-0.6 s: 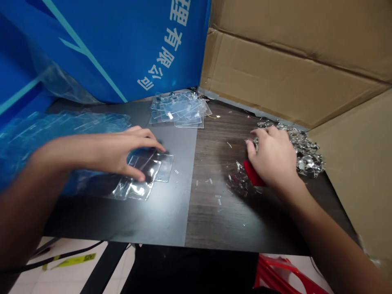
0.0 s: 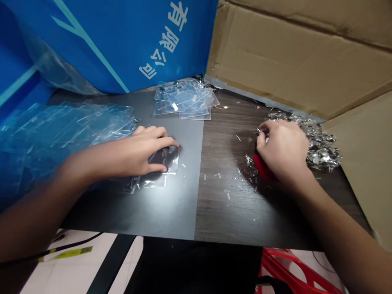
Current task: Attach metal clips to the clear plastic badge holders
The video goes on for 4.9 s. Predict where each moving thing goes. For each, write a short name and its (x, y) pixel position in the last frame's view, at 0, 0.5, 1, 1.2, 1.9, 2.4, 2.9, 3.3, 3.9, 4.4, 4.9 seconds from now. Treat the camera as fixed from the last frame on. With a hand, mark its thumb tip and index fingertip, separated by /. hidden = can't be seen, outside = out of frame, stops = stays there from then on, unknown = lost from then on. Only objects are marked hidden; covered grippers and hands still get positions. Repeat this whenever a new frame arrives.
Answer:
clear plastic badge holder: (164, 159) (168, 149) (180, 140) (184, 159) (195, 159) (192, 169) (201, 174) (204, 175) (179, 164) (183, 160) (187, 175)
clear plastic badge holder: (153, 172) (171, 172) (167, 200) stops
silver metal clip: hidden (265, 133) (259, 135) (226, 148) (232, 173) (229, 177) (238, 175) (233, 173) (226, 170) (208, 173) (205, 181)
left hand: (167, 167)/(177, 150) (180, 151)/(178, 151) (177, 127)/(166, 125) (186, 148)/(174, 139) (204, 164)/(192, 146) (206, 177)/(197, 142) (211, 195)/(201, 178) (210, 186)/(204, 158) (191, 168)/(195, 137) (199, 155)/(201, 130) (202, 167)/(202, 145)
right hand: (263, 135)/(258, 132) (264, 133)/(261, 128) (252, 139)/(255, 136) (223, 155)/(234, 156) (208, 171)/(213, 177) (204, 178)/(207, 184) (222, 167)/(219, 174) (216, 189)/(211, 191) (213, 172)/(208, 165) (210, 173)/(201, 183) (202, 185)/(201, 199)

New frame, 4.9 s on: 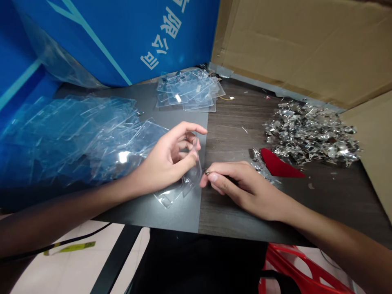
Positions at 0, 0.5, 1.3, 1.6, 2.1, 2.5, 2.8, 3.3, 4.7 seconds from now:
clear plastic badge holder: (190, 167) (196, 165) (197, 163) (198, 162) (200, 157) (200, 155) (201, 155) (202, 154) (194, 82)
left hand: (205, 158)/(206, 136) (205, 160)/(203, 139) (203, 158)/(199, 138) (207, 164)/(208, 140) (210, 170)/(203, 132) (207, 169)/(202, 131) (208, 169)/(202, 130) (211, 171)/(201, 132) (189, 84)/(186, 79)
right hand: (206, 177)/(205, 192) (207, 181)/(206, 197) (206, 176)/(211, 190) (210, 179)/(206, 191) (210, 179)/(207, 191) (204, 187)/(203, 189) (203, 181)/(206, 189) (208, 173)/(210, 188) (228, 143)/(222, 138)

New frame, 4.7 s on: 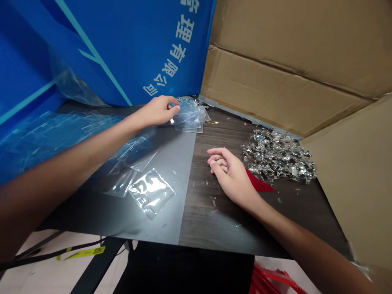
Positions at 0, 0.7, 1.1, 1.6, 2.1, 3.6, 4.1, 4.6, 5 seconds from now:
clear plastic badge holder: (151, 192) (161, 194) (167, 172) (176, 166) (179, 167) (171, 172) (178, 174) (181, 178) (181, 177)
silver metal clip: hidden hidden hidden hidden (240, 150) (205, 160) (192, 181) (191, 187) (189, 185)
left hand: (182, 111)/(180, 106) (150, 201)/(176, 176) (173, 173)/(169, 174) (183, 170)/(166, 166) (185, 171)/(172, 162) (184, 171)/(194, 144) (189, 175)/(192, 155) (188, 180)/(196, 159) (188, 179)/(196, 159)
right hand: (210, 161)/(206, 156) (241, 155)/(239, 151) (245, 153)/(239, 150) (244, 154)/(241, 151) (245, 149)/(236, 142) (213, 168)/(195, 170) (194, 184)/(190, 194) (190, 190)/(192, 200) (189, 190)/(198, 200)

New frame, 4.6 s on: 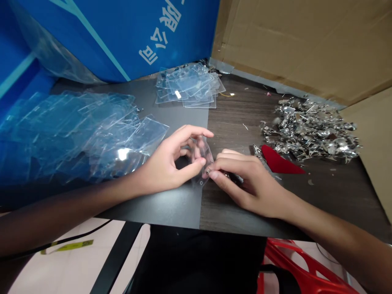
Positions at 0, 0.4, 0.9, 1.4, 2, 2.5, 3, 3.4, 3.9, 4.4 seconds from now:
clear plastic badge holder: (200, 162) (200, 160) (191, 159) (200, 160) (200, 154) (199, 156) (198, 156) (191, 138) (196, 150) (182, 39)
silver metal clip: (210, 171) (208, 169) (211, 168) (210, 174) (213, 172) (212, 171) (215, 167) (214, 149) (215, 159) hidden
left hand: (205, 163)/(213, 138) (205, 163)/(213, 138) (200, 153)/(207, 130) (209, 170)/(216, 131) (211, 170)/(209, 131) (209, 171)/(209, 132) (203, 145)/(203, 130) (194, 136)/(194, 138) (195, 144)/(198, 148) (185, 47)/(187, 45)
right hand: (210, 174)/(212, 185) (209, 175)/(220, 186) (210, 175)/(200, 183) (209, 180)/(202, 191) (204, 192)/(209, 190) (209, 177)/(210, 186) (211, 177)/(233, 192) (214, 155)/(212, 161) (214, 162)/(221, 178) (227, 142)/(225, 122)

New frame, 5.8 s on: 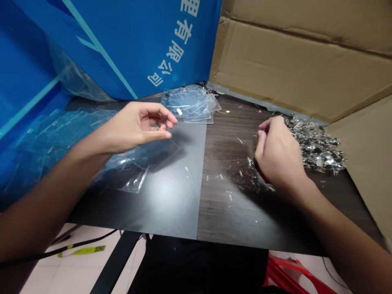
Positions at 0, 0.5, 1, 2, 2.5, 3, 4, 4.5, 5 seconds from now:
clear plastic badge holder: (162, 140) (200, 160) (215, 159) (212, 168) (208, 168) (206, 174) (203, 142) (206, 143) (207, 143)
silver metal clip: hidden (231, 168) (236, 163) (237, 175) (231, 171) (229, 180) (227, 154) hidden hidden
left hand: (175, 138)/(175, 127) (202, 152)/(189, 145) (205, 162)/(204, 156) (212, 195)/(227, 178) (205, 163)/(204, 146) (205, 179)/(210, 138) (213, 150)/(213, 132) (216, 153)/(215, 138) (215, 152)/(215, 139)
right hand: (260, 135)/(254, 131) (211, 169)/(213, 174) (217, 161)/(216, 165) (216, 174)/(214, 173) (214, 171)/(216, 178) (210, 181)/(214, 189) (224, 159)/(213, 148) unknown

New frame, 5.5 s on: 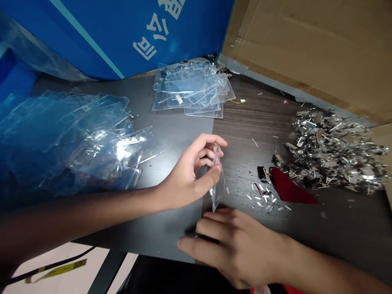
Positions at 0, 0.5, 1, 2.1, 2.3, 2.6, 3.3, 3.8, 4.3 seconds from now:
clear plastic badge holder: (217, 177) (219, 170) (211, 172) (202, 184) (209, 189) (211, 191) (216, 183) stops
silver metal clip: hidden hidden hidden hidden hidden (220, 195) (232, 175) (231, 183) (225, 185)
left hand: (224, 169)/(226, 148) (224, 164)/(218, 141) (223, 166)/(214, 141) (222, 174)/(225, 158) (223, 179)/(225, 164) (220, 177)/(220, 160) (221, 170)/(210, 153) (219, 172)/(211, 153) (220, 174)/(211, 151)
right hand: (205, 252)/(182, 244) (228, 234)/(205, 233) (244, 182)/(246, 182) (228, 183)/(222, 183) (223, 189)/(221, 187) (216, 198)/(218, 191) (234, 176)/(229, 171) (228, 185)/(214, 170) (225, 184)/(221, 189)

